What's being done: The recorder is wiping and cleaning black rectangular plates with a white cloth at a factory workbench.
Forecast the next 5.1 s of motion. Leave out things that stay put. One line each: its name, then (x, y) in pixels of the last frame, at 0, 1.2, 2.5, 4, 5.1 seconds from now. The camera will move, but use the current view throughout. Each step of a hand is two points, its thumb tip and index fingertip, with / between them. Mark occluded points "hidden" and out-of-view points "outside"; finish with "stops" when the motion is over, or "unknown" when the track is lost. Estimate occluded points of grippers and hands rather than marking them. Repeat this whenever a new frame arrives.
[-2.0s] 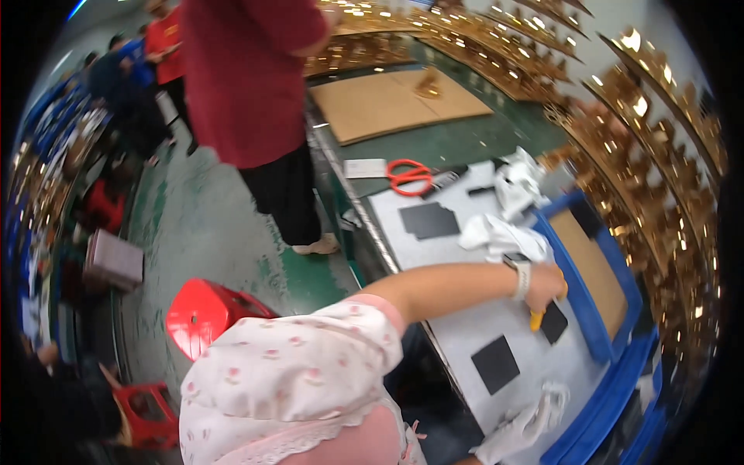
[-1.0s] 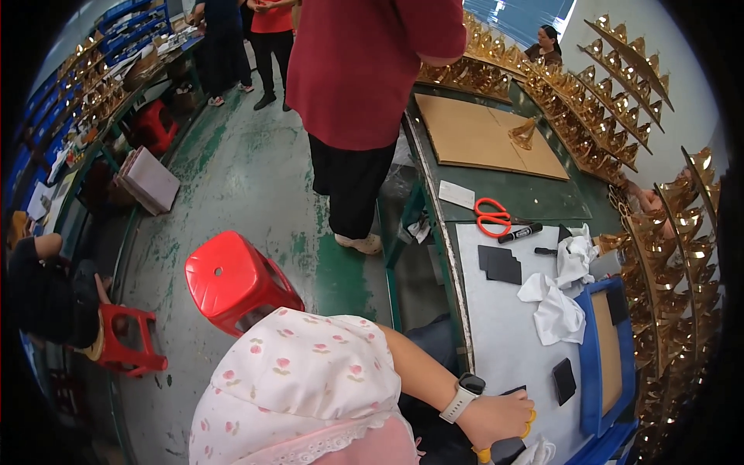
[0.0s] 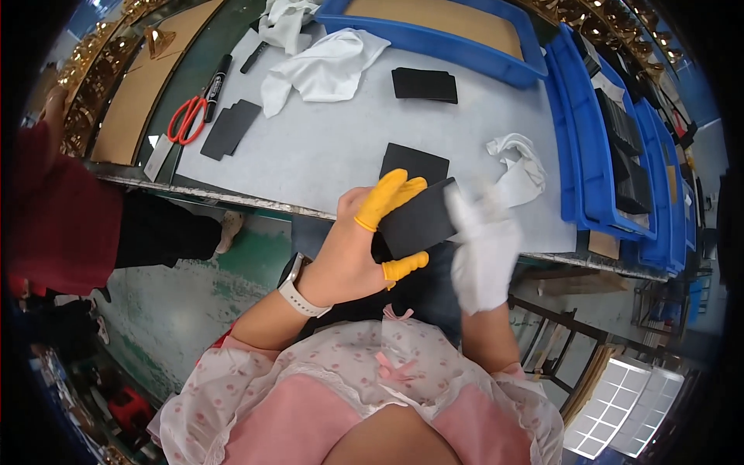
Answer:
black rectangular plate: (418, 219) (417, 216) (421, 258) (414, 231) (407, 230)
left hand: (410, 253)/(398, 166) (427, 269)/(371, 180) (384, 298)/(392, 220) (380, 274)/(355, 214) (384, 307)/(349, 241)
right hand: (444, 187)/(459, 164) (433, 212)/(452, 162) (417, 228)/(414, 203) (475, 254)/(525, 181) (384, 271)/(399, 228)

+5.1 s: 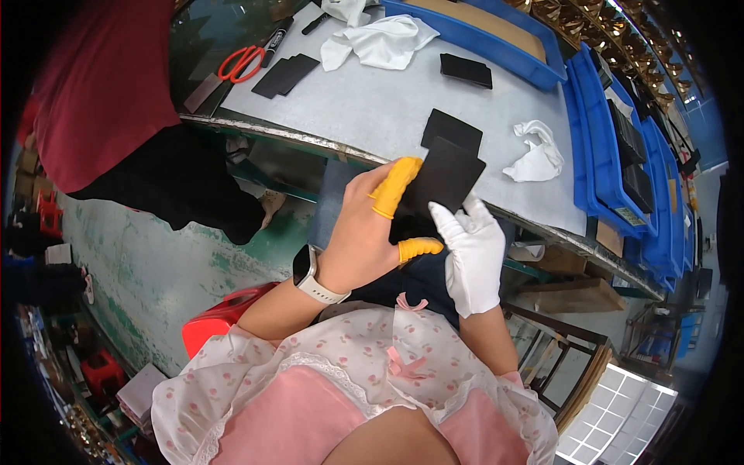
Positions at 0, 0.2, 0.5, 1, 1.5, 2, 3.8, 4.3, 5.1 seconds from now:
black rectangular plate: (444, 178) (438, 196) (427, 219) (412, 241) (406, 222) (451, 135) stops
left hand: (421, 239)/(406, 155) (413, 235)/(404, 159) (405, 254)/(388, 160) (379, 272)/(374, 172) (362, 253)/(341, 153) (367, 213)/(350, 146) (441, 67)/(430, 41) (441, 67)/(424, 40) (446, 68)/(429, 37)
right hand: (427, 200)/(441, 169) (403, 214)/(413, 188) (497, 184)/(509, 167) (472, 175)/(476, 158) (411, 194)/(434, 162) (481, 125)/(503, 111) (495, 138)/(496, 127) (494, 141)/(495, 129) (501, 141)/(505, 126)

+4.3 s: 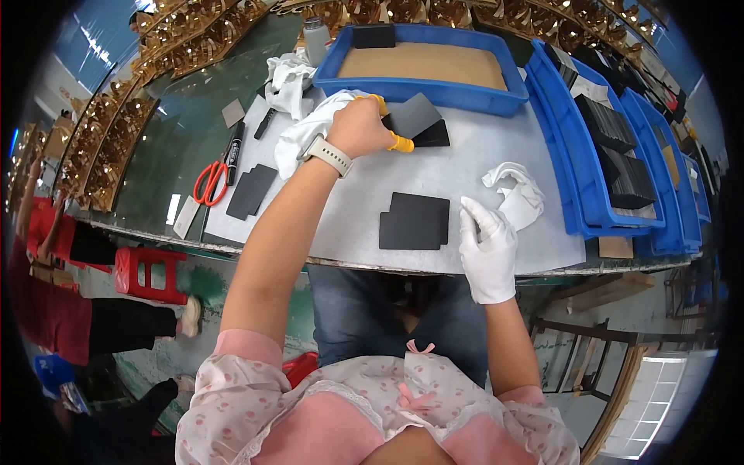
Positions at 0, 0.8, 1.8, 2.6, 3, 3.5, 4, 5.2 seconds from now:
black rectangular plate: (413, 116) (411, 122) (428, 272) (427, 255) (411, 280) (420, 275) (421, 275) (417, 213)
black rectangular plate: hidden hidden (397, 140) (397, 140) (397, 140) (397, 140) (397, 140) (411, 127)
left hand: (393, 138)/(370, 112) (396, 143)/(370, 112) (410, 305)/(390, 234) (413, 304)/(400, 245) (403, 317)/(387, 231) (400, 302)/(371, 226) (399, 308)/(384, 252) (398, 147)/(376, 112)
right hand: (463, 210)/(460, 197) (468, 211)/(469, 192) (507, 207)/(506, 195) (397, 280)/(399, 261) (494, 210)/(498, 194) (441, 238)/(441, 213) (456, 226)/(454, 203) (504, 214)/(510, 193)

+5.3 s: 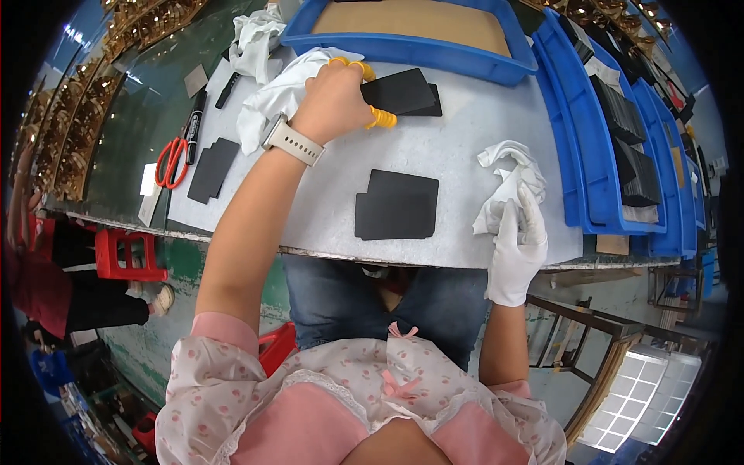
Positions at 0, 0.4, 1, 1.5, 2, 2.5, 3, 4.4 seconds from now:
black rectangular plate: (398, 92) (396, 86) (451, 241) (458, 241) (428, 256) (423, 279) (415, 268) (413, 265)
small white cloth: (509, 186) (510, 189) (527, 186) (543, 188) (530, 180) stops
left hand: (379, 115)/(357, 74) (372, 117)/(346, 73) (422, 265)/(416, 208) (431, 264)/(420, 204) (410, 284)/(391, 230) (403, 308)/(392, 251) (399, 297)/(382, 244) (400, 299)/(375, 198)
right hand: (502, 202)/(511, 179) (529, 199)/(544, 178) (523, 198)/(520, 182) (539, 200)/(555, 172) (528, 220)/(526, 189) (477, 200)/(484, 176) (469, 226)/(490, 194) (519, 193)/(528, 172)

